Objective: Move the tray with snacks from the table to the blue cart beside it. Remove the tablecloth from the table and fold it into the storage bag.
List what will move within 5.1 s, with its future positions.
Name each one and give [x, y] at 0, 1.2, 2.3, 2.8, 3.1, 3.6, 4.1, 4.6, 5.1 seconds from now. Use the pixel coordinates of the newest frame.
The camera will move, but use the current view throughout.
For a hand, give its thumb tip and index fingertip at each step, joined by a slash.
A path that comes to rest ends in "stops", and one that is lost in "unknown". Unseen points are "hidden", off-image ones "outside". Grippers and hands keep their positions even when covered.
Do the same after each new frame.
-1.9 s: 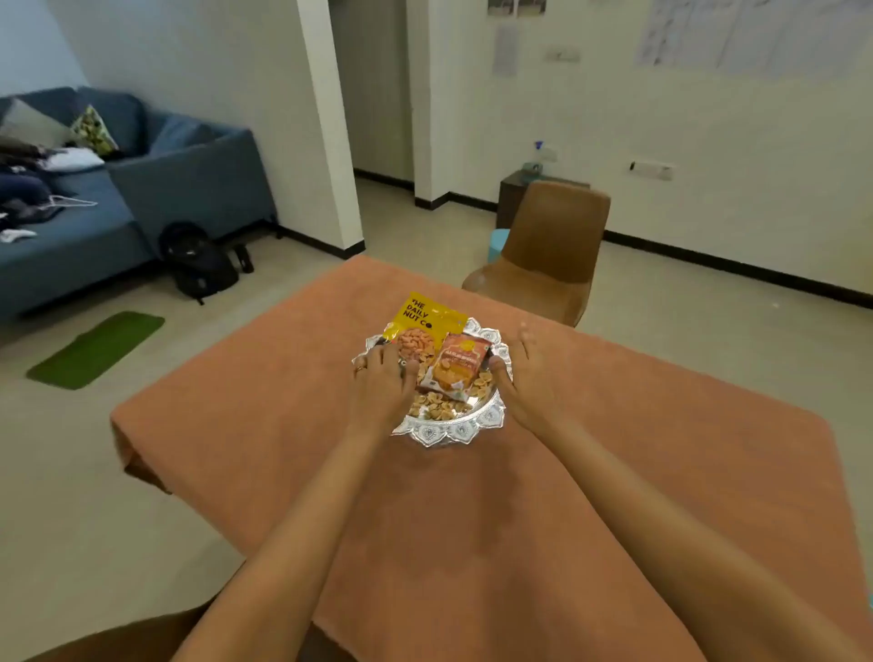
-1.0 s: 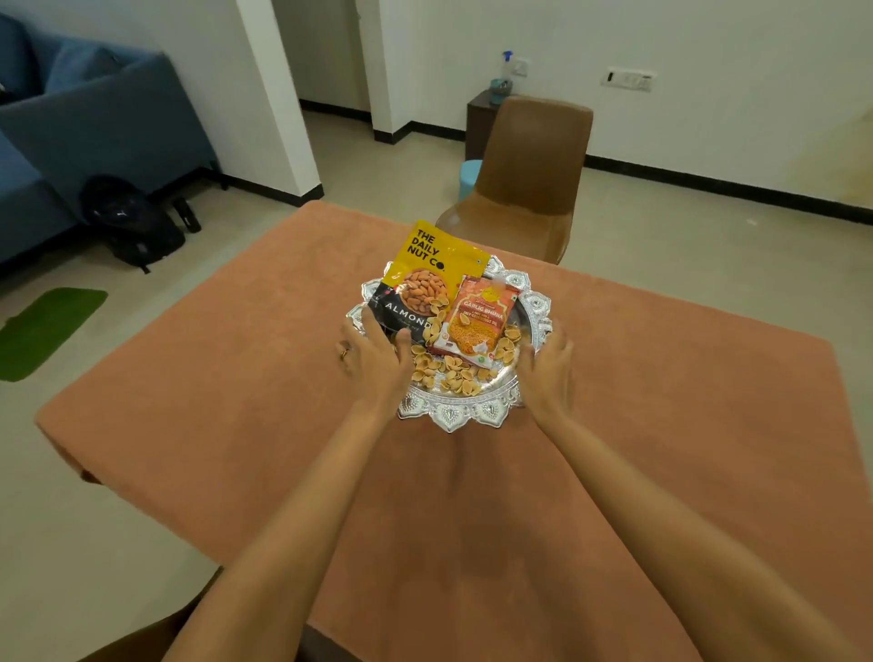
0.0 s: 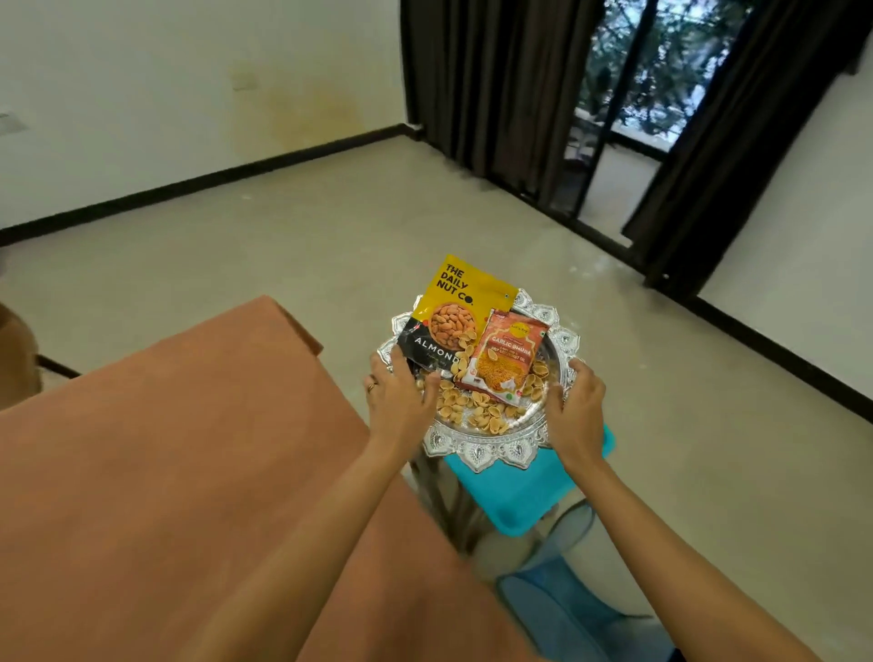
silver tray with snacks: [482, 378] [526, 429] [457, 454] [457, 454] hidden hidden hidden hidden hidden
orange-brown tablecloth: [191, 505] [191, 505] [101, 642] [138, 625] [162, 595] [186, 567] [166, 578] [157, 593] [139, 621]
left hand: [439, 374]/[400, 351] [476, 408]/[446, 384] outside outside outside outside/[9, 644] outside outside outside
right hand: [560, 385]/[575, 364] [554, 432]/[571, 419] unknown

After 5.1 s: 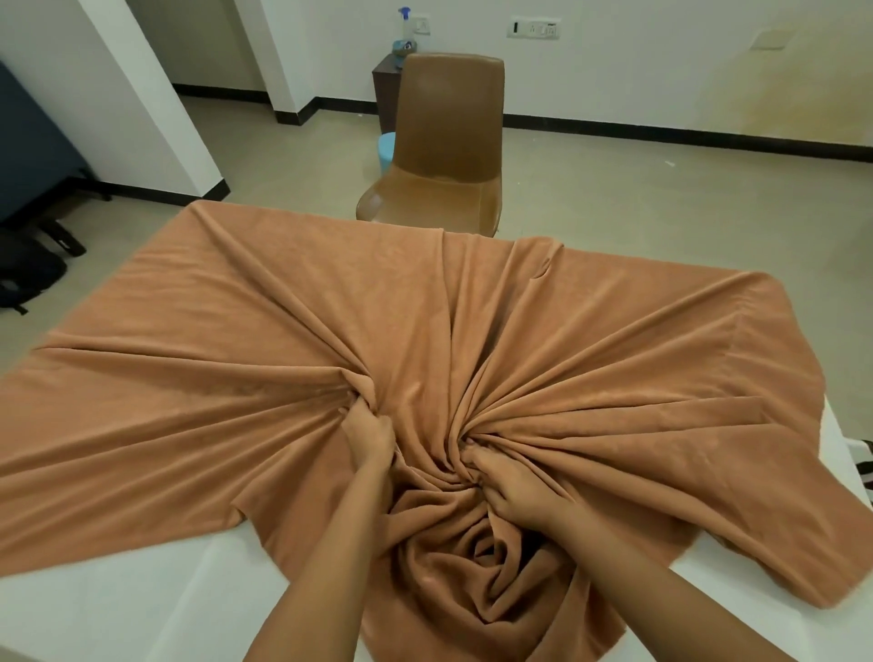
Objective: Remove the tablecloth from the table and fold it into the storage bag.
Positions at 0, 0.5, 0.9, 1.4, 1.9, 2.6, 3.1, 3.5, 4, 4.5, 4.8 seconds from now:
orange-brown tablecloth: [450, 430] [404, 440] [364, 458] [326, 446] [260, 442] [214, 443] [220, 430] [216, 437] [223, 430] [229, 424] [240, 428]
left hand: [370, 425]/[368, 399] [374, 457]/[383, 440] [349, 513]/[362, 497] [122, 523]/[119, 515] outside outside outside outside outside [105, 438]/[118, 405] [135, 442]/[150, 412]
right hand: [480, 479]/[455, 448] [426, 475]/[410, 442] [331, 481]/[363, 446] [293, 504]/[315, 465] [235, 503]/[246, 463] [178, 510]/[183, 473] [174, 513]/[179, 475] [174, 515]/[180, 474] [179, 516]/[184, 472] [148, 512]/[173, 470] [150, 513]/[167, 478]

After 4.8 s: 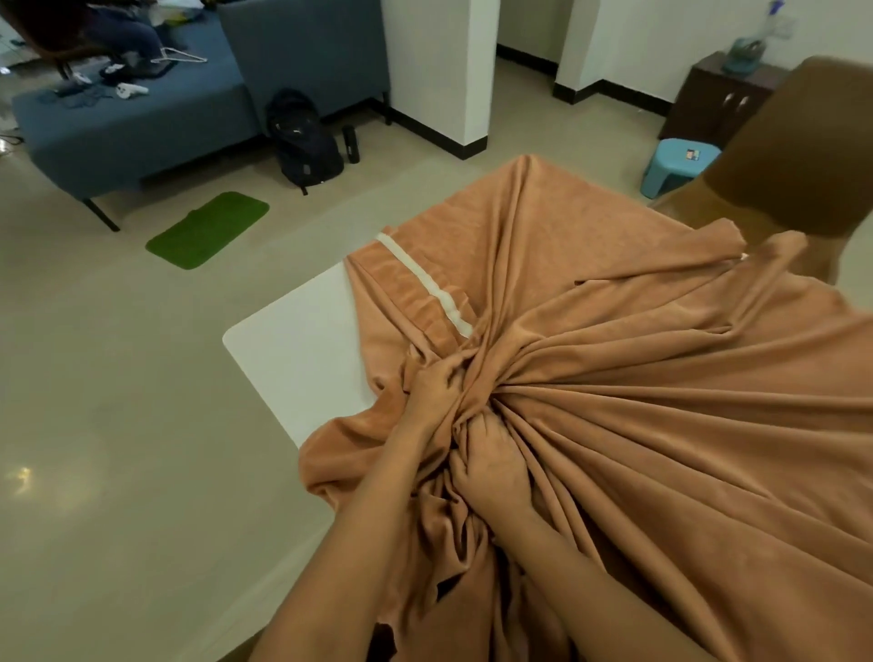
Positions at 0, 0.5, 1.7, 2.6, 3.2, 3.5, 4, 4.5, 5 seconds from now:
orange-brown tablecloth: [532, 403] [636, 471] outside [832, 534] [847, 524] [855, 541] outside outside outside
left hand: [458, 371]/[476, 349] [580, 443]/[587, 431] [839, 649]/[775, 527] outside [793, 600]/[844, 530] outside/[703, 626] outside/[786, 585] outside/[829, 548] outside
right hand: [459, 448]/[468, 418] [573, 560]/[569, 495] outside outside outside outside outside outside outside

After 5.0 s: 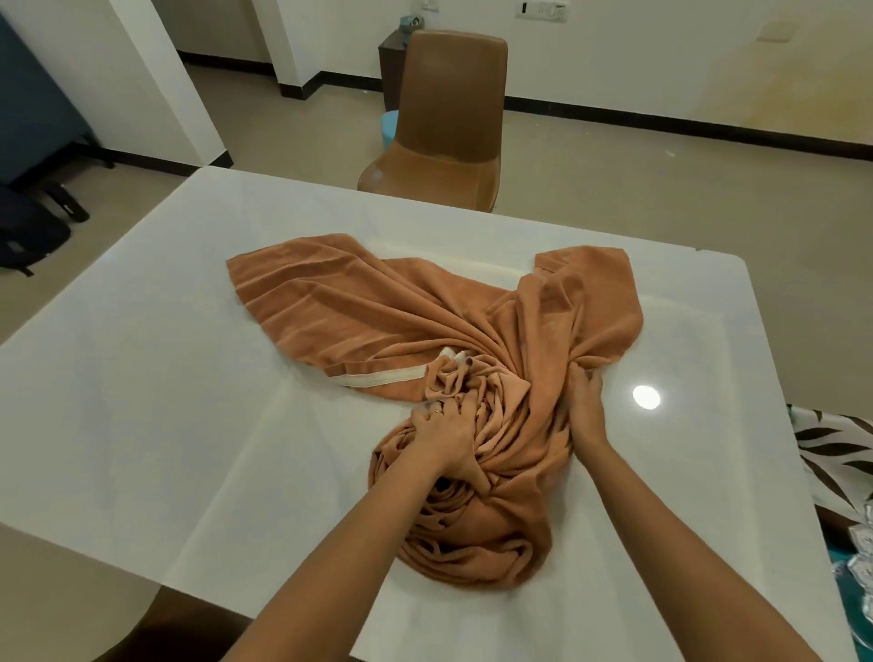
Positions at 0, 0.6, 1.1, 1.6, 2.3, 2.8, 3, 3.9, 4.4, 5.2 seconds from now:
orange-brown tablecloth: [464, 403] [465, 415] [470, 407] [486, 412] [496, 411] [484, 425] [491, 415] [515, 407] [505, 396] [711, 508]
left hand: [488, 488]/[472, 387] [451, 469]/[527, 412] [420, 428]/[372, 443] [544, 412]/[438, 358] [510, 464]/[500, 357] [469, 469]/[529, 389] [455, 438]/[525, 370] [496, 414]/[406, 411] [492, 421]/[418, 395] [697, 494]/[630, 428]
right hand: [575, 366]/[586, 363] [503, 382]/[507, 364] [528, 383]/[535, 361] [557, 390]/[540, 391] [583, 350]/[605, 353] [533, 393]/[529, 357] [542, 407]/[537, 383] [554, 426]/[589, 401] [546, 346]/[577, 338] [729, 535]/[721, 485]

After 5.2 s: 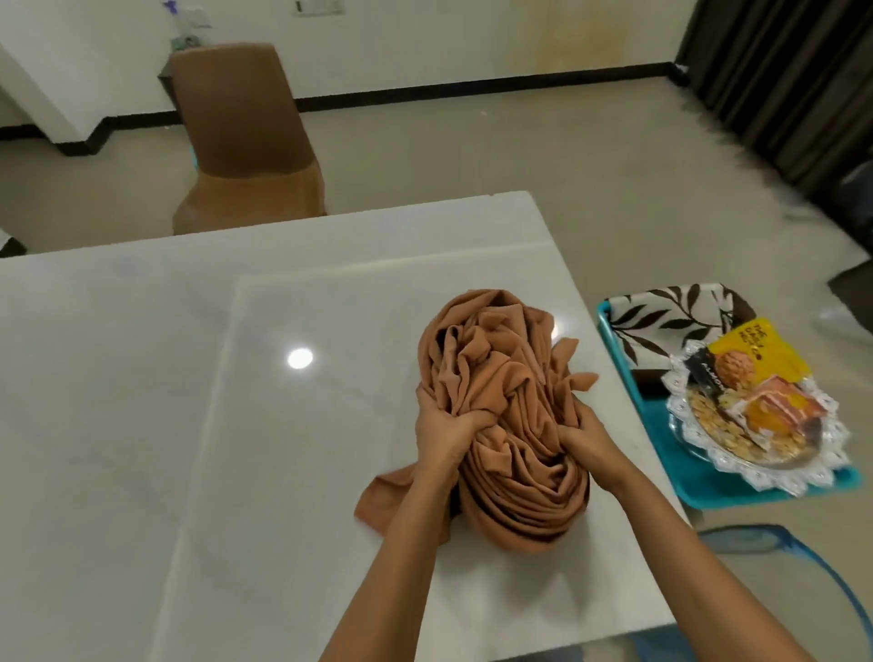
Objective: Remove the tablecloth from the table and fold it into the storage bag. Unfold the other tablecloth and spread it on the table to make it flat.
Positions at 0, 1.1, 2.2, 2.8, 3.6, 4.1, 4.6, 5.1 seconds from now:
orange-brown tablecloth: [502, 416] outside [836, 600] [807, 563] hidden hidden hidden hidden
brown and white leaf-print tablecloth: [671, 328] [671, 328] [671, 328] [671, 328] [669, 324] [691, 284] [607, 219] [483, 384]
left hand: [496, 409]/[445, 374] [833, 614]/[823, 634] [809, 567]/[803, 579] [707, 379]/[704, 385] [637, 365]/[639, 371] [683, 253]/[681, 259] [639, 181]/[639, 185] [451, 463]/[441, 489]
right hand: [535, 430]/[529, 391] [871, 619]/[857, 604] [808, 586]/[801, 589] [736, 396]/[730, 394] [669, 343]/[661, 341] [669, 338]/[679, 338] [649, 242]/[640, 236] [501, 402]/[499, 401]

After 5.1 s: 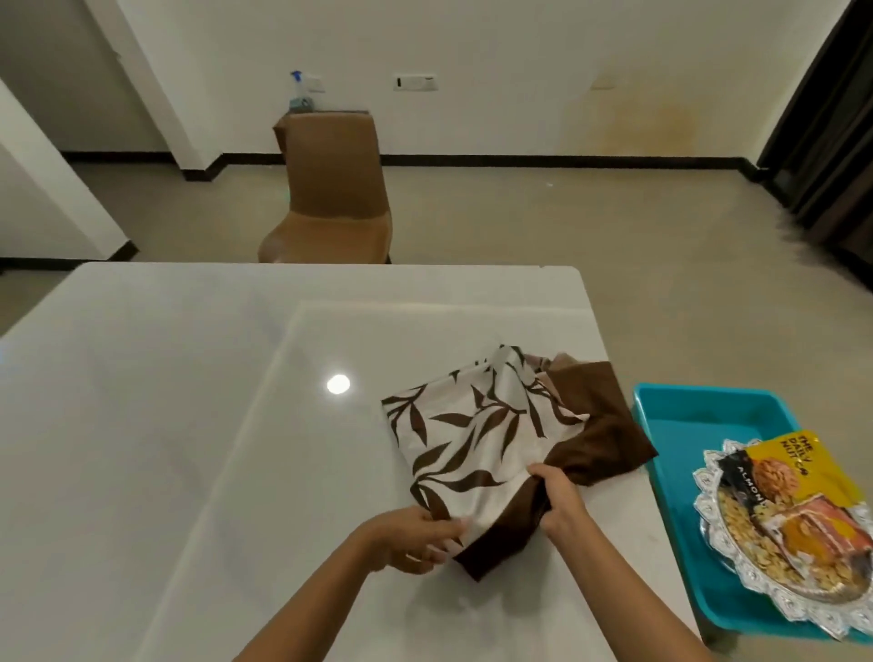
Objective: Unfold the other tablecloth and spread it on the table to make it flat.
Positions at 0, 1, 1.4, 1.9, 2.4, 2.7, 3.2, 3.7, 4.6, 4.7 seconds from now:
brown and white leaf-print tablecloth: [505, 444] [477, 417] [454, 356] [431, 300] [433, 235] [430, 419] [428, 443] [439, 446] [401, 448] [401, 453]
left hand: [462, 512]/[448, 536] [408, 401]/[411, 396] [367, 273]/[367, 262] [235, 198]/[235, 208] [235, 242]/[244, 229] [272, 497]/[262, 503] [324, 515]/[300, 480] [377, 471]/[361, 470] [417, 466]/[415, 475] [452, 529]/[448, 535]
right hand: [518, 463]/[518, 463] [459, 511]/[488, 454] [541, 420]/[561, 404] [569, 231]/[553, 219] [588, 257]/[569, 241] [573, 483]/[551, 478] [504, 461]/[553, 434] [476, 491]/[524, 450] [467, 415]/[472, 435] [455, 392]/[486, 414]

